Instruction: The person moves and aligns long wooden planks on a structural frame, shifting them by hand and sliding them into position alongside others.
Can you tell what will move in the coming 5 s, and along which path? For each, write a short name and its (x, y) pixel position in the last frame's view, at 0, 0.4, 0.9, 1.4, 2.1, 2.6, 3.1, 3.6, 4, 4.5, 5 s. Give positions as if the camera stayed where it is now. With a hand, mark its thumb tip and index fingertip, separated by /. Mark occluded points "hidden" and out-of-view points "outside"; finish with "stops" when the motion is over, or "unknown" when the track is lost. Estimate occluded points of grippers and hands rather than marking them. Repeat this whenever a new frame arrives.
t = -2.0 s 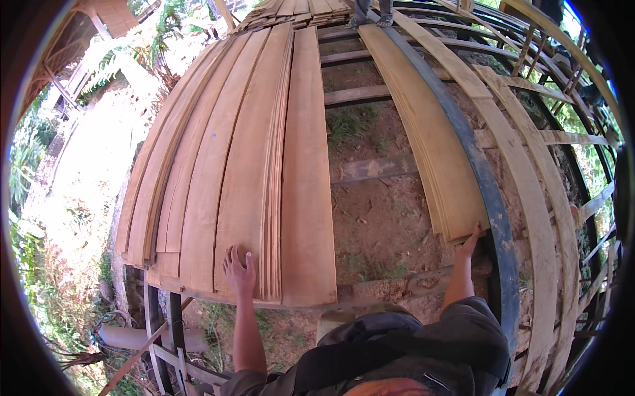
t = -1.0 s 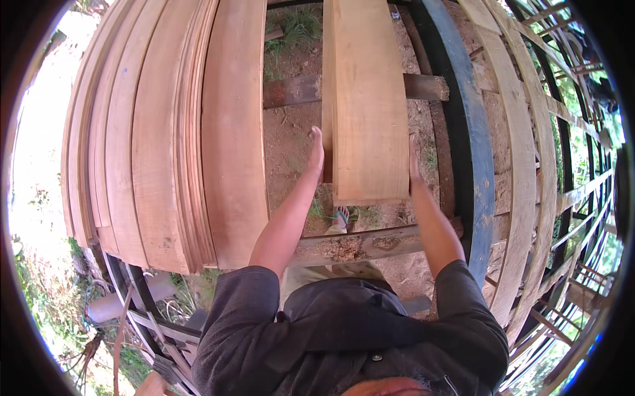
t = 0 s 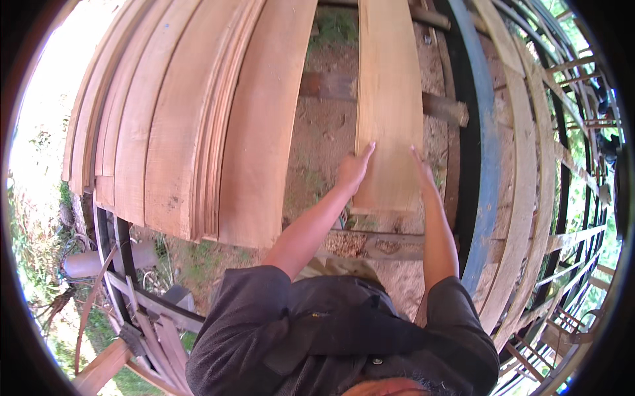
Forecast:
stack of long thin wooden planks: (390, 99) (384, 61) (388, 58) (363, 69) (360, 67) (366, 71) (360, 81) (354, 84) (359, 82) (305, 71) (253, 112)
left hand: (372, 145)/(359, 159) (368, 144)/(359, 159) (361, 152)/(360, 165) (327, 187)/(321, 204) (325, 186)/(320, 200) (329, 191)/(325, 207) (322, 203)/(314, 215) (316, 196)/(319, 207) (327, 206)/(330, 216) (274, 185)/(283, 197) (241, 231)/(238, 220)
right hand: (410, 149)/(413, 155) (407, 146)/(414, 155) (404, 150)/(409, 156) (379, 187)/(382, 190) (377, 184)/(384, 194) (381, 186)/(388, 198) (378, 198)/(385, 207) (374, 198)/(379, 198) (388, 207)/(386, 208) (339, 192)/(345, 188) (307, 205)/(317, 197)

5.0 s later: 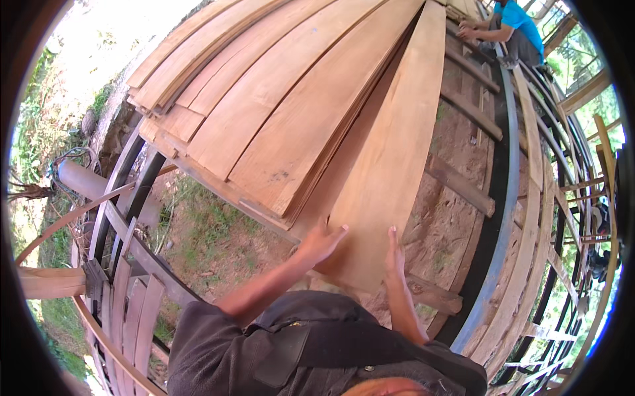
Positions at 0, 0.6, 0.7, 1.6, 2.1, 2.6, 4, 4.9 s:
stack of long thin wooden planks: (397, 148) (393, 115) stops
left hand: (347, 226)/(330, 219) (266, 179)/(260, 157) (281, 178)/(278, 153) (293, 181)/(293, 160) (289, 181)/(290, 159) (291, 183)/(292, 162) (255, 258)/(248, 250) (251, 275)/(250, 271)
right hand: (389, 230)/(387, 230) (396, 225)/(388, 220) (398, 220)/(391, 215) (414, 281)/(412, 272) (353, 299)/(350, 305) (349, 299)/(340, 308) (329, 292)/(327, 293) (339, 313)/(337, 313)

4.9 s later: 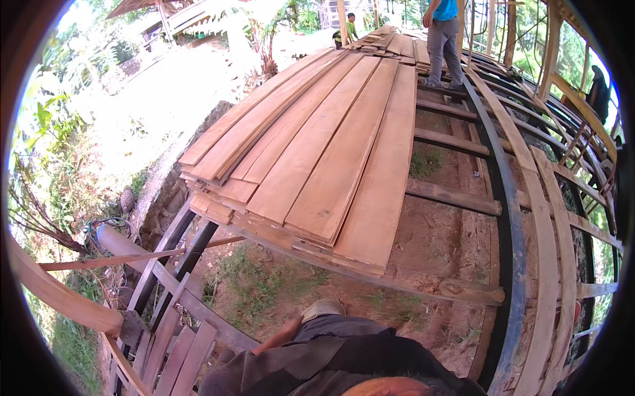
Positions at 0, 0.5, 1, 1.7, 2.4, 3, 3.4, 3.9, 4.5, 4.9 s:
left hand: (303, 320)/(300, 320) (293, 301)/(291, 311) (266, 296)/(266, 298) (294, 287)/(296, 289) (339, 208)/(339, 195) (332, 204)/(333, 195) (332, 204)/(334, 195) (336, 205)/(335, 193) (345, 221)/(346, 198) (340, 223)/(343, 201)
right hand: (391, 335)/(390, 337) (368, 315)/(368, 318) (358, 341)/(361, 343) (332, 276)/(328, 271) (367, 357)/(371, 349) (376, 360)/(374, 361) (371, 381)/(364, 385) (367, 351)/(367, 351) (401, 344)/(408, 344) (482, 277)/(492, 266)

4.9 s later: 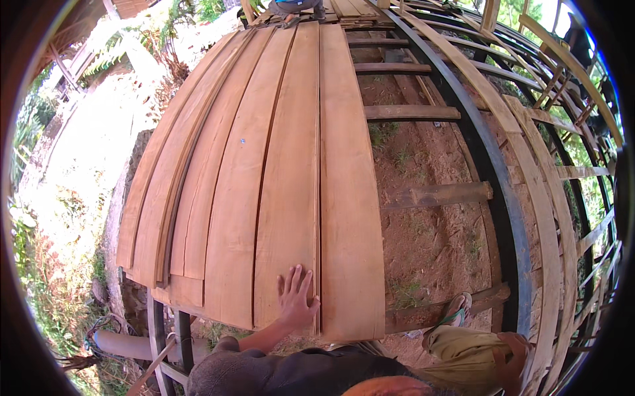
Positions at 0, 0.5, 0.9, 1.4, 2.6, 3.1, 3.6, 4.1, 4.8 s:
left hand: (316, 299)/(309, 273) (320, 296)/(312, 269) (306, 294)/(302, 269) (307, 295)/(304, 269) (305, 297)/(302, 272) (306, 299)/(300, 273) (306, 305)/(295, 280) (312, 309)/(302, 284) (321, 304)/(304, 280)
right hand: (494, 357)/(506, 342) (488, 322)/(487, 313) (490, 296)/(486, 287) (497, 300)/(492, 292) (493, 306)/(486, 297) (492, 299)/(486, 288) (496, 306)/(490, 296) (522, 306)/(511, 305) (513, 318)/(513, 322)

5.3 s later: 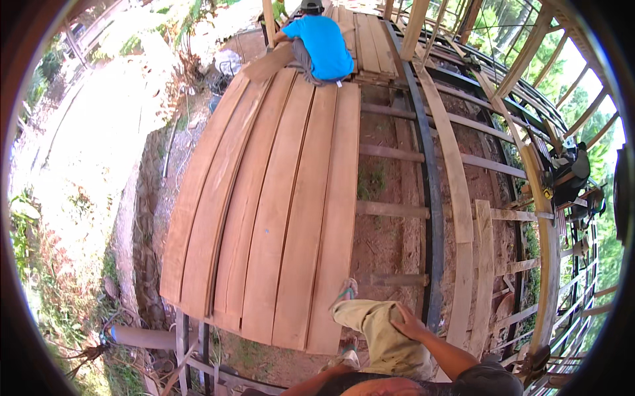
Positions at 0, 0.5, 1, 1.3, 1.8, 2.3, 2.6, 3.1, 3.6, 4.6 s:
left hand: (350, 351)/(350, 349) (283, 279)/(285, 280) (286, 231)/(287, 233) (289, 183)/(287, 185) (334, 87)/(332, 93) (313, 89)/(309, 95) (331, 67)/(330, 72) (343, 43)/(342, 45) (356, 27)/(355, 29) outside
right hand: (390, 323)/(397, 306) (351, 299)/(351, 285) (354, 156)/(344, 155) (398, 192)/(393, 196) (401, 151)/(401, 157) (403, 78)/(404, 80) (390, 57)/(391, 61) (409, 73)/(411, 75) (396, 14)/(397, 16) (396, 20)/(396, 22)

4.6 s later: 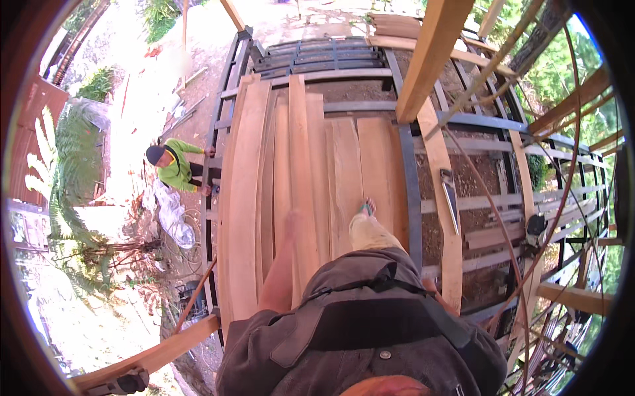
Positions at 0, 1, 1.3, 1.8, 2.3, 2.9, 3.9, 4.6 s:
left hand: (298, 210)/(300, 210) (296, 84)/(298, 88) (310, 67)/(311, 73) (339, 49)/(339, 53) (342, 36)/(342, 40) (373, 26)/(371, 30) (407, 17)/(406, 20) (418, 11)/(417, 14)
right hand: (417, 289)/(417, 286) (422, 117)/(425, 117) (415, 131)/(414, 134) (402, 96)/(401, 98) (403, 71)/(403, 75) (424, 59)/(424, 62) (451, 46)/(451, 49) (473, 40)/(473, 44)

